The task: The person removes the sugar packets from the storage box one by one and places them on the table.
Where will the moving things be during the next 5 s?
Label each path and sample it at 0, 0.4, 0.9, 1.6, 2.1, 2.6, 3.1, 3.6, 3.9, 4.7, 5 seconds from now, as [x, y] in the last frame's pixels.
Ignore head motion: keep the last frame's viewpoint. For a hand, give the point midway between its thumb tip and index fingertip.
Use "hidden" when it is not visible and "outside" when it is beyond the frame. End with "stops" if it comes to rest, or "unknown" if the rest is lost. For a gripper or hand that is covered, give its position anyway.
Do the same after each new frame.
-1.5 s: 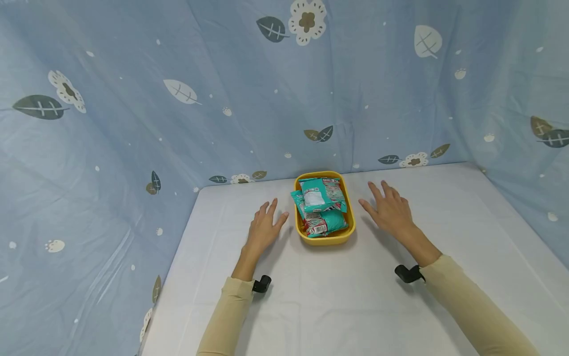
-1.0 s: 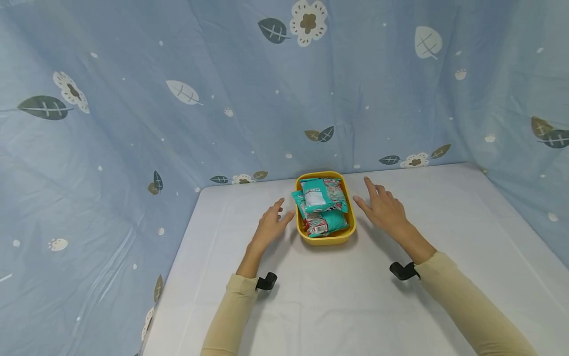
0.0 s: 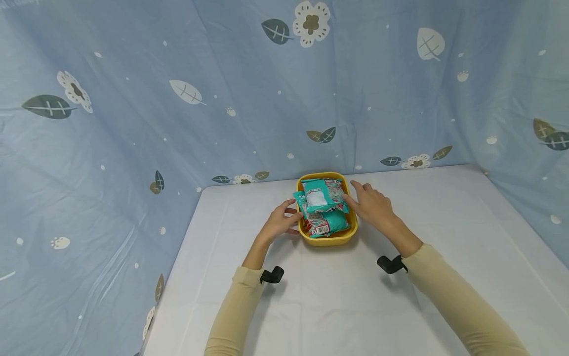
right hand: [348, 189] [347, 190] [342, 189] [334, 191] [330, 190] [328, 189] stops

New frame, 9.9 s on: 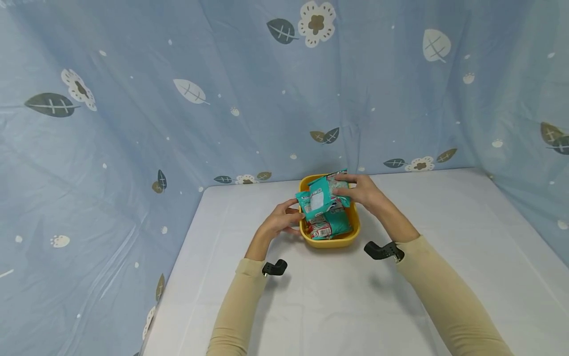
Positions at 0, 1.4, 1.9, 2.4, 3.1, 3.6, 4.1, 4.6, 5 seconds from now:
teal sugar packet: [329, 193] [336, 188] [338, 187] [344, 185] [349, 183] [354, 182] [359, 183] [365, 184] [369, 185]
right hand: [333, 184] [340, 179] [344, 178] [349, 175] [356, 172] [361, 172] [366, 173] [374, 173] [378, 173]

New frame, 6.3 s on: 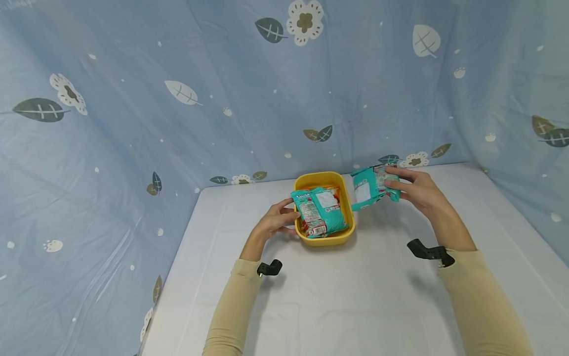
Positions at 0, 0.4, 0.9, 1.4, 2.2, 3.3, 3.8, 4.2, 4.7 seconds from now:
teal sugar packet: [376, 187] [379, 189] [380, 193] [378, 197] [376, 197] [376, 198] stops
right hand: [385, 174] [388, 179] [390, 184] [388, 188] [385, 188] [387, 191] [389, 195] stops

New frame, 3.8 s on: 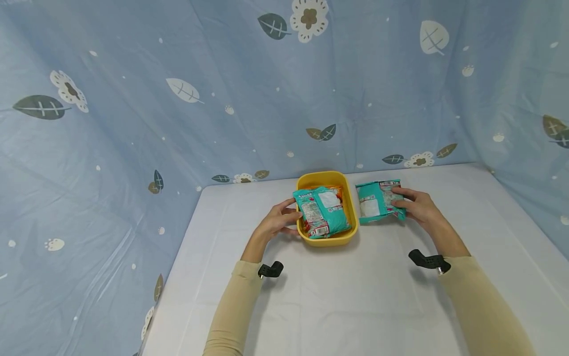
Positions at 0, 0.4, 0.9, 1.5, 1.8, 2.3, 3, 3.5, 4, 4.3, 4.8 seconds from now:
right hand: [393, 195] [393, 198] [392, 199] [392, 200] [391, 201] [392, 201] [391, 201] [385, 196] [375, 195] [368, 195] [358, 195]

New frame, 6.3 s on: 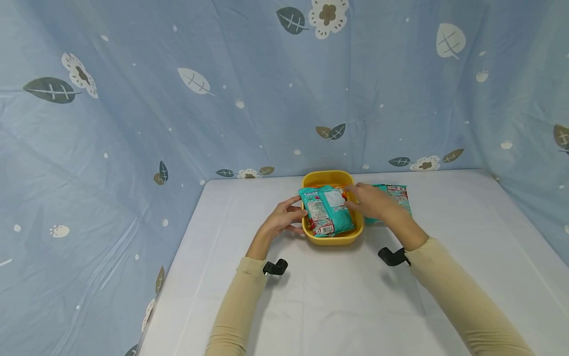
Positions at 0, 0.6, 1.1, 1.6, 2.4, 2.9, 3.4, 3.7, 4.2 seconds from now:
right hand: [344, 199] [339, 200] [335, 203] [331, 204] stops

